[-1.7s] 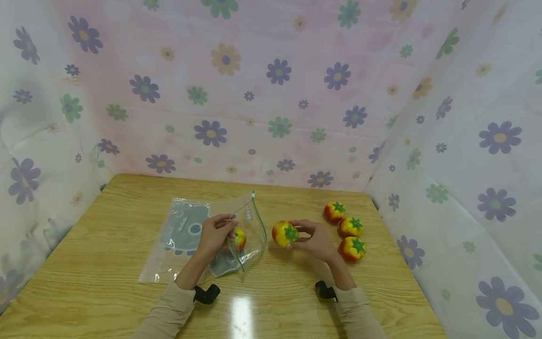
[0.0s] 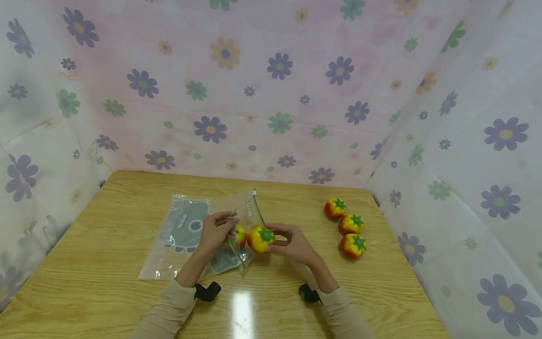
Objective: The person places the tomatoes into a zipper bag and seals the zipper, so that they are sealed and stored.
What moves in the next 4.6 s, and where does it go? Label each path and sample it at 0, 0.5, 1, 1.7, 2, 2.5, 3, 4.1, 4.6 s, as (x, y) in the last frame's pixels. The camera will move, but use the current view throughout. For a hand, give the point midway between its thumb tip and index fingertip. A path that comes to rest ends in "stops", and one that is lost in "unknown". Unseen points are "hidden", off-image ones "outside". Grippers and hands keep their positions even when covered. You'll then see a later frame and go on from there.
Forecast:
yellow-red toy tomato: (260, 238) (257, 239) (255, 238) (251, 237) (249, 237) (247, 238) (247, 237) (244, 234) (242, 233)
right hand: (269, 239) (265, 239) (262, 238) (257, 235) (254, 236) (255, 238) (254, 236) (250, 234) (246, 233)

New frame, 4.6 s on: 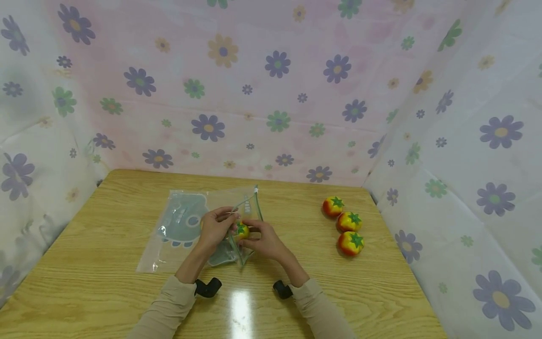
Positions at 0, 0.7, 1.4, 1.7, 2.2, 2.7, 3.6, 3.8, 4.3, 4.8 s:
right hand: (245, 232) (242, 229) (240, 228) (241, 228) (243, 228) (242, 228) (276, 222) (285, 220) (317, 219) (353, 226)

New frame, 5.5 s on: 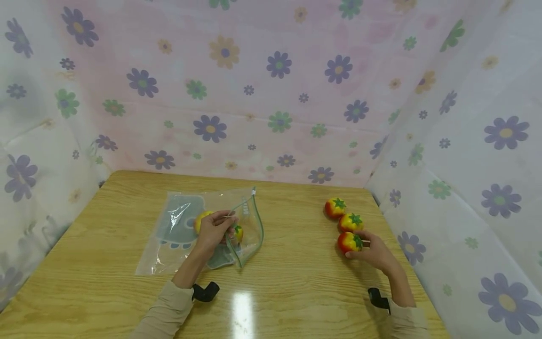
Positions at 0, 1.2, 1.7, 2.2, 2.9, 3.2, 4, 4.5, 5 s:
yellow-red toy tomato: (350, 244) (336, 244) (320, 241) (301, 243) (278, 244) (270, 244) (257, 239) (252, 236) (249, 236)
right hand: (355, 244) (341, 243) (327, 241) (309, 244) (286, 245) (277, 245) (264, 240) (260, 237) (257, 237)

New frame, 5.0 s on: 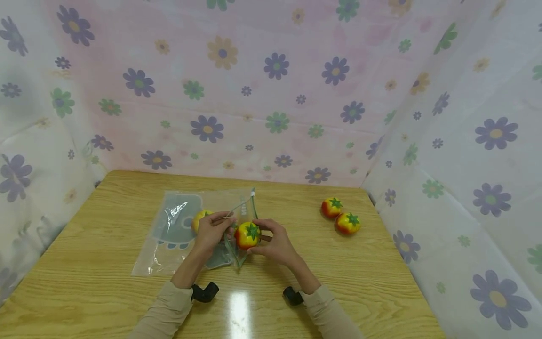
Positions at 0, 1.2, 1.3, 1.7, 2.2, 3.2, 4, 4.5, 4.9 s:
right hand: (255, 236) (252, 236) (253, 236) (255, 236) (253, 236) (246, 234) (242, 235) stops

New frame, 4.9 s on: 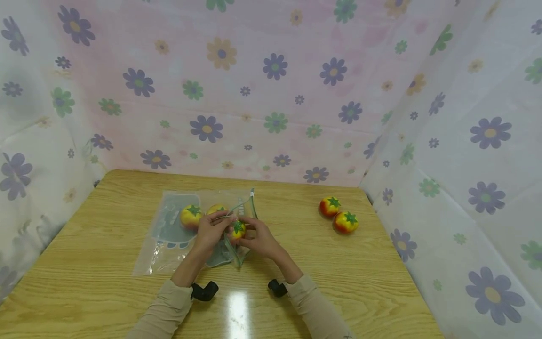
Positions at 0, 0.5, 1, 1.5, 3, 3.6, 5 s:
right hand: (240, 229) (237, 228) (239, 225) (240, 224) (257, 221) (283, 210) (352, 208)

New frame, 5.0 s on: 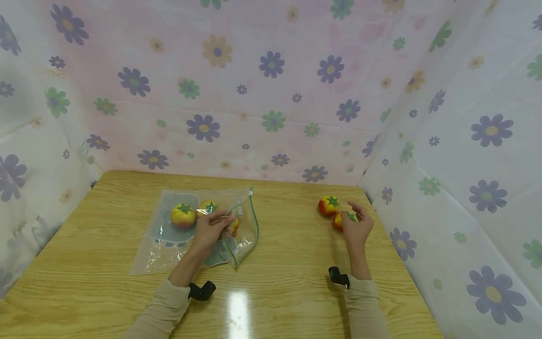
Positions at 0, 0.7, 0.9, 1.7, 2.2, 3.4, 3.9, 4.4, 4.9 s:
yellow-red toy tomato: (345, 221) (345, 222) (345, 222) (346, 221) (345, 219) (320, 222) (303, 227) (289, 236) (276, 237)
right hand: (351, 207) (355, 222) (354, 222) (355, 221) (354, 219) (329, 221) (312, 229) (297, 237) (285, 237)

